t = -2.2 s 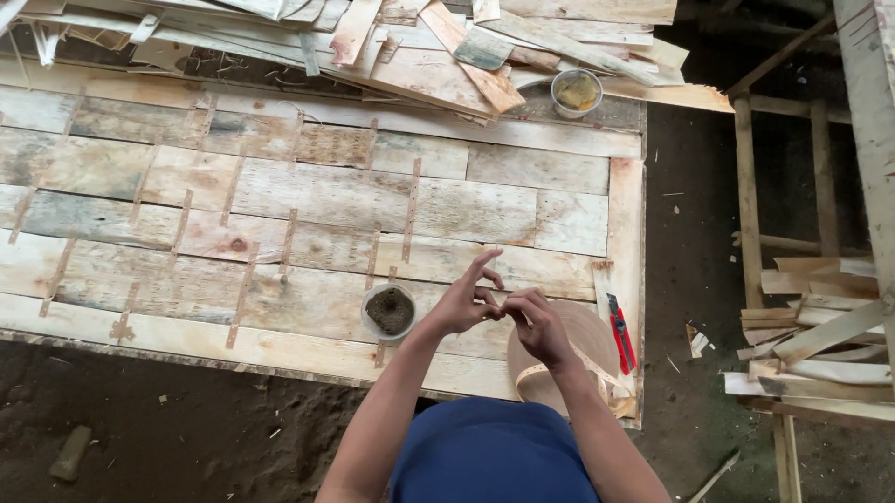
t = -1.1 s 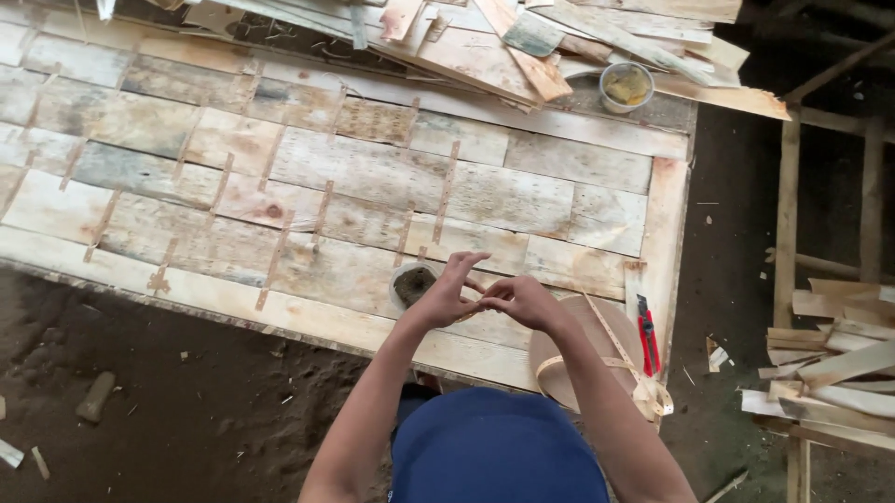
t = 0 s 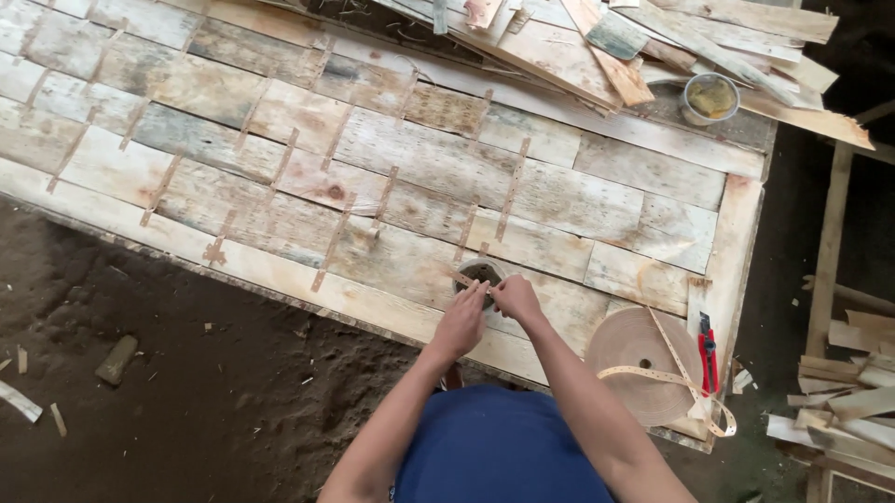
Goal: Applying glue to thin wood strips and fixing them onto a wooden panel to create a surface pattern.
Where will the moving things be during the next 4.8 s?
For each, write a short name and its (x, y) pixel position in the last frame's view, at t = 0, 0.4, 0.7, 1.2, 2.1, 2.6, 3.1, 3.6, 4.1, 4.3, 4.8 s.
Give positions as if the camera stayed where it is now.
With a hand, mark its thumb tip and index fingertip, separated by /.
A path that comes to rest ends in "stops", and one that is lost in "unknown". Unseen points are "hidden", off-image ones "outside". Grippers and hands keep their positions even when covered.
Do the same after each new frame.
short perforated brown tape strip: (471, 284) (458, 283) (472, 286) (469, 282) (500, 292) (580, 290) (599, 283) (613, 279) (640, 281) (649, 287) (654, 286)
left hand: (481, 317)/(489, 284) (484, 327)/(488, 289) (488, 330)/(491, 286) (485, 329)/(485, 286) (488, 323)/(484, 283) (529, 289)/(534, 266) (594, 292)/(594, 269) (613, 283)/(604, 262) (582, 289)/(585, 267) (587, 293)/(592, 276) (590, 303)/(594, 281)
right hand: (489, 293)/(492, 308) (489, 291)/(491, 303) (495, 291)/(492, 305) (490, 289)/(491, 299) (531, 298)/(526, 301) (595, 286)/(593, 293) (615, 289)/(610, 289) (624, 282)/(624, 264) (653, 281)/(652, 260) (662, 281)/(661, 259) (670, 283)/(667, 269)

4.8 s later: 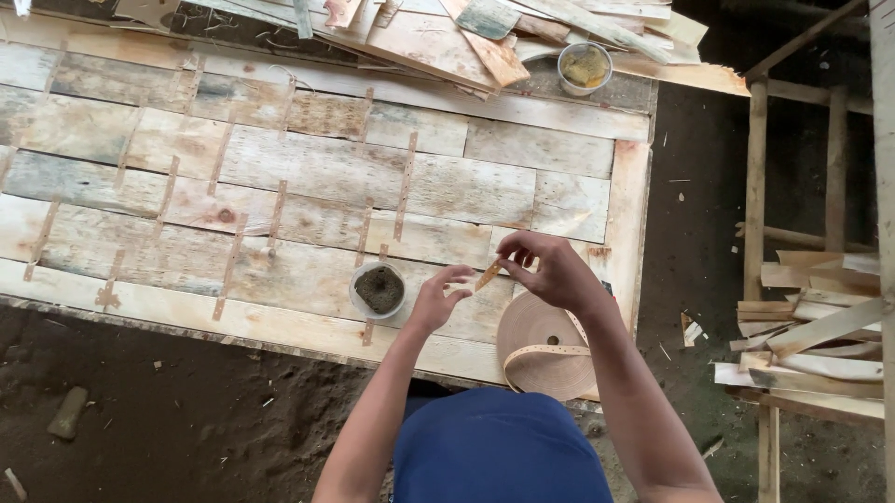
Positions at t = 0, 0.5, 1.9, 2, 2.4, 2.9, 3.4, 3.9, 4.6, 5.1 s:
short perforated brown tape strip: (488, 274) (486, 277) (484, 255) stops
left hand: (471, 293)/(473, 271) (472, 291)/(475, 271) (481, 295)/(467, 291) stops
right hand: (504, 268)/(496, 255) (506, 267)/(498, 254) (488, 223)/(488, 211) (488, 223)/(488, 211) (492, 223)/(493, 210) (491, 224)/(491, 211) (491, 222)/(492, 210) (489, 221)/(502, 214) (490, 222)/(504, 227) (487, 233)/(502, 233)

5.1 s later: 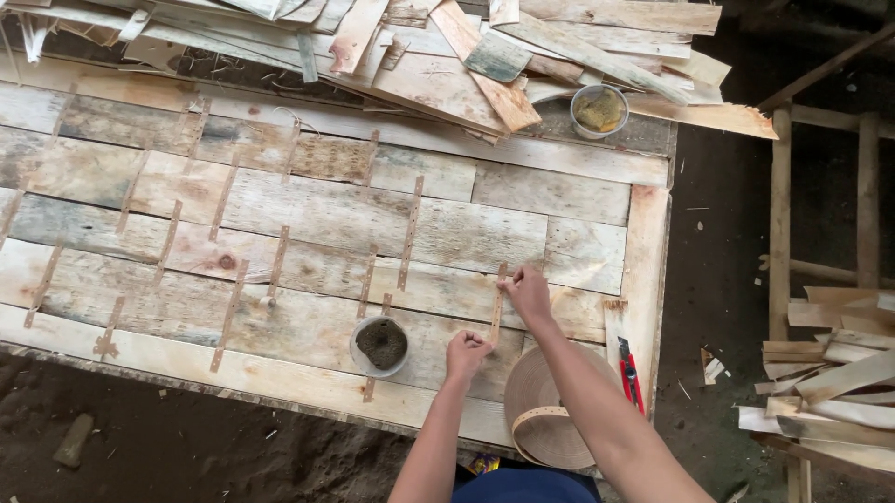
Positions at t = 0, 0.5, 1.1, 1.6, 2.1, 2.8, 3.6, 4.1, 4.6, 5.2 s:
left hand: (492, 347)/(481, 343) (492, 348)/(481, 343) (490, 348)/(481, 342) (488, 347)/(480, 344) (483, 356)/(480, 354) (502, 369)/(498, 341) (492, 370)/(497, 339) (489, 377)/(490, 361) (371, 359)/(373, 372) (354, 333)/(361, 320)
right hand: (497, 284)/(513, 284) (495, 285)/(515, 297) (495, 295)/(514, 299) (489, 320)/(511, 307) (487, 333)/(511, 307) (497, 345)/(488, 316) (488, 297)/(497, 271) (493, 331)/(494, 307) (426, 329)/(420, 332) (547, 363)/(566, 351)

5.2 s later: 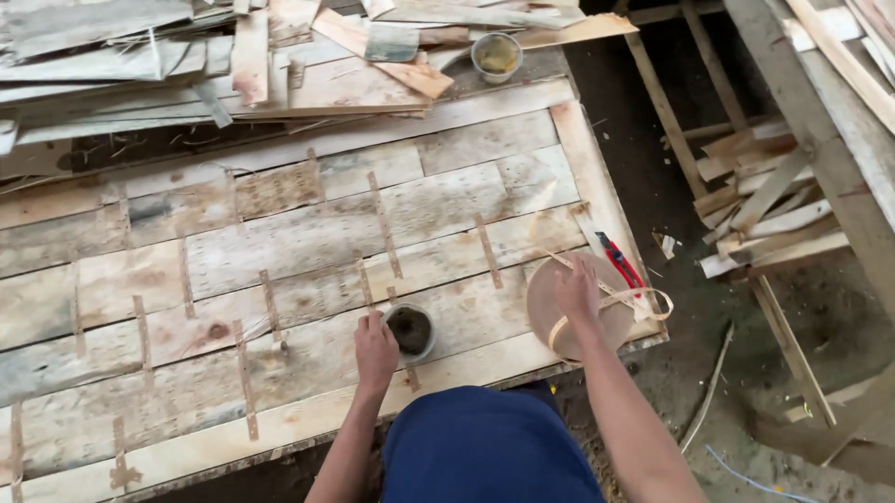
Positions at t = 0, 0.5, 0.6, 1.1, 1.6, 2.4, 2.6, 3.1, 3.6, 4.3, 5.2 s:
short perforated brown tape strip: hidden hidden hidden hidden hidden (420, 322) (415, 323) (410, 327) (435, 334) (438, 321) (415, 323)
left hand: (383, 331)/(383, 317) (396, 331)/(391, 319) (395, 332)/(392, 319) (442, 298)/(452, 296) (425, 315)/(430, 312) (399, 309)/(385, 295) (398, 311)/(377, 291) (391, 317)/(355, 295) (436, 338)/(450, 307) (433, 346)/(451, 306) (419, 321)/(413, 281)
right hand: (559, 272)/(568, 256) (547, 260)/(552, 254) (545, 259)/(550, 256) (475, 282)/(458, 299) (451, 342)/(448, 343) (451, 328)/(456, 325) (441, 344)/(440, 331) (447, 332)/(447, 328) (441, 342)/(440, 334) (440, 340)/(442, 339) (423, 318)/(424, 316)

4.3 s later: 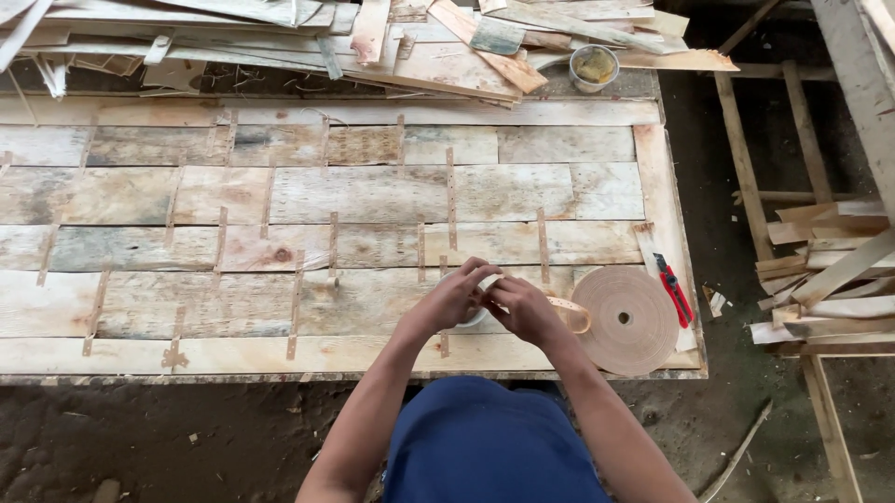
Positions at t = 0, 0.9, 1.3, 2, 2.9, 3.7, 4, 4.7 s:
short perforated brown tape strip: (488, 284) (464, 282) (448, 284) (423, 263) (435, 292) (479, 293) (515, 253) (524, 184)
left hand: (477, 306)/(506, 270) (468, 282)/(473, 243) (453, 291)/(457, 246) (415, 308)/(408, 294) (480, 336)/(471, 290) (477, 327)/(465, 290) (479, 296)/(470, 277) (521, 195)/(521, 181)
right hand: (484, 304)/(487, 303) (474, 279)/(474, 280) (454, 286)/(454, 288) (453, 269)/(452, 273) (474, 299)/(471, 309) (500, 289)/(498, 293) (545, 240)/(542, 249) (538, 178)/(535, 185)

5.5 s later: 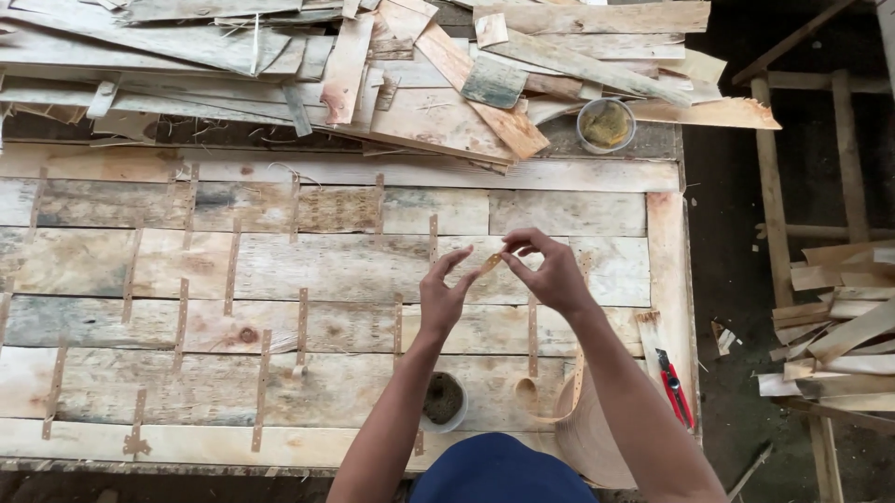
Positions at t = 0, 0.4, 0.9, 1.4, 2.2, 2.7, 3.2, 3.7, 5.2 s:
short perforated brown tape strip: (489, 263) (485, 253) (495, 234) (491, 219) (486, 219) (487, 218) (488, 212) stops
left hand: (483, 271)/(471, 251) (480, 264)/(478, 244) (487, 269)/(475, 252) (488, 257)/(475, 246) (483, 254)/(470, 245) (486, 253)/(472, 245) (488, 244)/(470, 241) stops
right hand: (501, 259)/(503, 242) (502, 242)/(499, 223) (510, 203)/(512, 191) (494, 187)/(498, 178) stops

